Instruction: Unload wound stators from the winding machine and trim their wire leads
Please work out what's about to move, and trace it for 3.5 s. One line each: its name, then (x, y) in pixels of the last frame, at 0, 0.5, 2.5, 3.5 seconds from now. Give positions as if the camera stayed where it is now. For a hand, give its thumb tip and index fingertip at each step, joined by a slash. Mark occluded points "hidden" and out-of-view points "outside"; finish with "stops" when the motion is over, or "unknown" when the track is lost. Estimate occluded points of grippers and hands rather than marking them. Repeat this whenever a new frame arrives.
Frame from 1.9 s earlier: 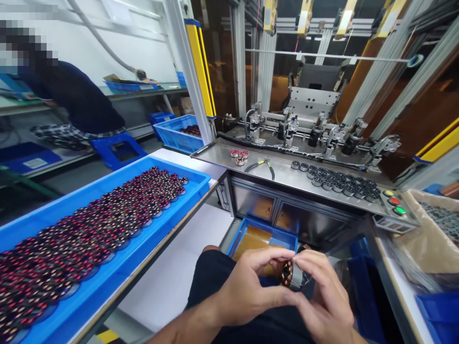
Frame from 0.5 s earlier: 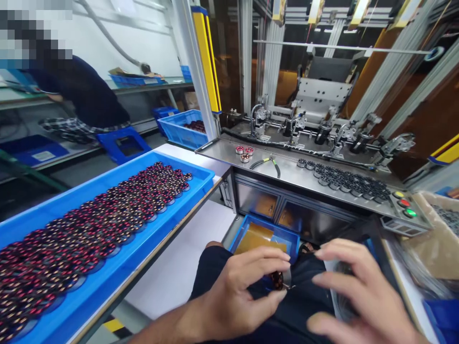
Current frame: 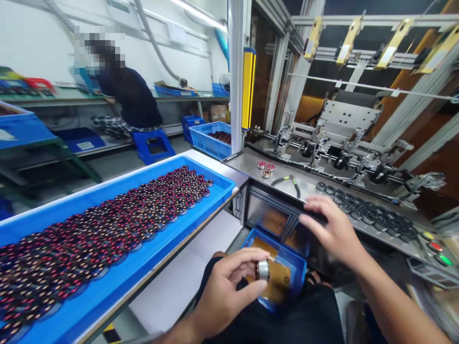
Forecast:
copper-wound stator: (262, 270) (239, 253) (286, 284) (291, 290)
green and black wire cutters: (290, 182) hidden (308, 335) (308, 339)
left hand: (265, 281)/(267, 259) (238, 253)/(241, 244) (292, 301)/(290, 269) (290, 297)/(296, 283)
right hand: (300, 216)/(302, 210) (280, 180)/(289, 178) outside/(301, 319) outside/(301, 314)

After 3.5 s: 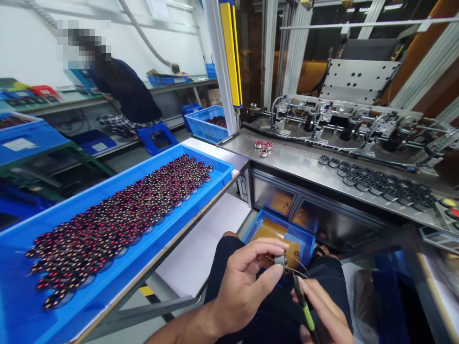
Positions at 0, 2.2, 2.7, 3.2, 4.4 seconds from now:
copper-wound stator: (280, 261) (285, 272) (281, 270) (251, 243) (208, 168)
green and black wire cutters: (303, 305) hidden hidden hidden (293, 156)
left hand: (280, 268)/(286, 255) (279, 282)/(284, 276) (275, 277)/(277, 272) (252, 252)/(252, 235) (214, 169)/(212, 164)

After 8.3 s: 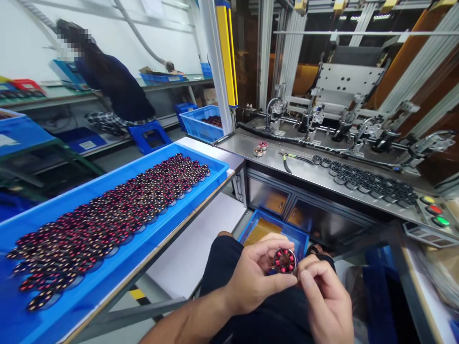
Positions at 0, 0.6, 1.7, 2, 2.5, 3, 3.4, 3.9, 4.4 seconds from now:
red-wound stator: (285, 261) (285, 271) (281, 268) (282, 268) (281, 265) (282, 267) (285, 269) (290, 275) (296, 272)
left hand: (298, 290)/(294, 249) (292, 284)/(293, 257) (289, 287)/(290, 252) (287, 288)/(292, 255) (284, 285)/(291, 253) (285, 283)/(292, 251) (288, 290)/(295, 255) (301, 306)/(303, 268) (306, 296)/(296, 260)
right hand: (305, 273)/(304, 287) (306, 264)/(297, 272) (300, 268)/(298, 277) (303, 276)/(301, 279) (303, 280)/(302, 286) (301, 278)/(300, 285) (302, 290)/(302, 281) (303, 292)/(296, 295) (311, 275)/(308, 281)

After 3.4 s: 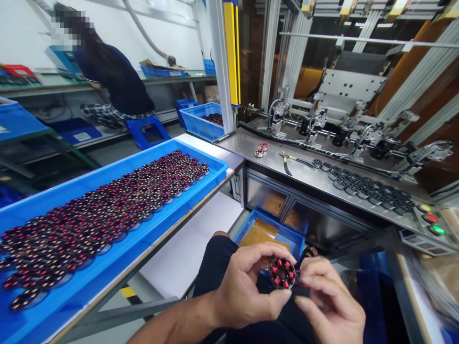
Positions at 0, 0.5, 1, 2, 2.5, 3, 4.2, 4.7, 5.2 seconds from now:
red-wound stator: (283, 274) (289, 281) (294, 278) (294, 280) (296, 270) (295, 279) (302, 277) (296, 296) (292, 284)
left hand: (286, 296)/(294, 261) (299, 314)/(302, 274) (304, 303)/(296, 267) (280, 289)/(286, 262) (303, 303)/(293, 262) (293, 296)/(302, 269) (301, 298)/(305, 265) (278, 270)/(301, 297) (270, 263)/(292, 262)
right hand: (300, 296)/(301, 287) (302, 299)/(296, 303) (310, 282)/(307, 288) (313, 282)/(308, 287) (311, 270)/(306, 285) (308, 266)/(303, 284) (323, 288)/(316, 286) unknown

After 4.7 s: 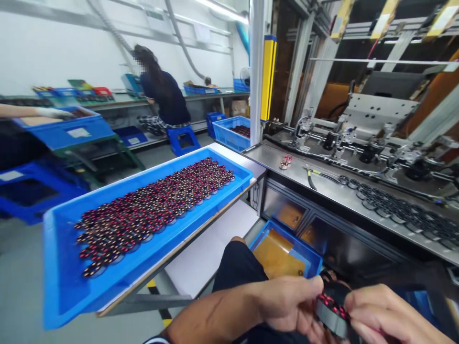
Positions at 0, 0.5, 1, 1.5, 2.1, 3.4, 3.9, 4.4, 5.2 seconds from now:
red-wound stator: (333, 313) (331, 299) (333, 288) (332, 280) (336, 274) (333, 286) (334, 282) (340, 298) (309, 290)
left hand: (315, 283)/(336, 317) (309, 274)/(327, 278) (313, 279)/(317, 258) (335, 310)/(330, 266) (333, 294)/(327, 268) (341, 316)/(343, 275) (340, 308)/(342, 271) (329, 311)/(363, 295) (307, 315)/(327, 289)

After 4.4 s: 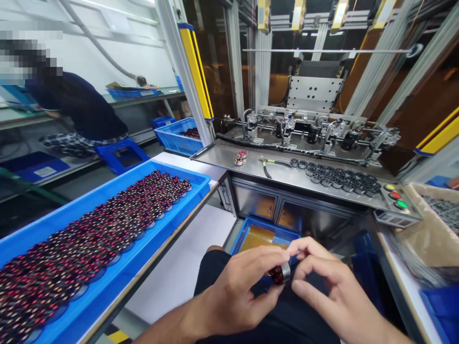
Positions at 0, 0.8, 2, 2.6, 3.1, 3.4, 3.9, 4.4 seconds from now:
green and black wire cutters: (268, 164) (268, 164) (278, 163) (286, 292) (280, 291) (280, 293) (276, 292) (276, 289)
red-wound stator: (281, 272) (255, 276) (219, 248) (260, 248) (255, 252) (251, 255) (252, 262) (255, 266)
left hand: (277, 286)/(294, 262) (257, 299)/(267, 270) (220, 245)/(226, 238) (265, 258)/(264, 235) (261, 265)/(260, 240) (252, 263)/(256, 245) (253, 268)/(257, 255) (256, 274)/(261, 260)
right hand: (300, 284)/(303, 291) (284, 281)/(277, 287) (277, 162)/(273, 166) (285, 315)/(279, 275) (287, 307)/(273, 277) (286, 309)/(273, 277) (284, 308)/(269, 277) (283, 306)/(269, 271)

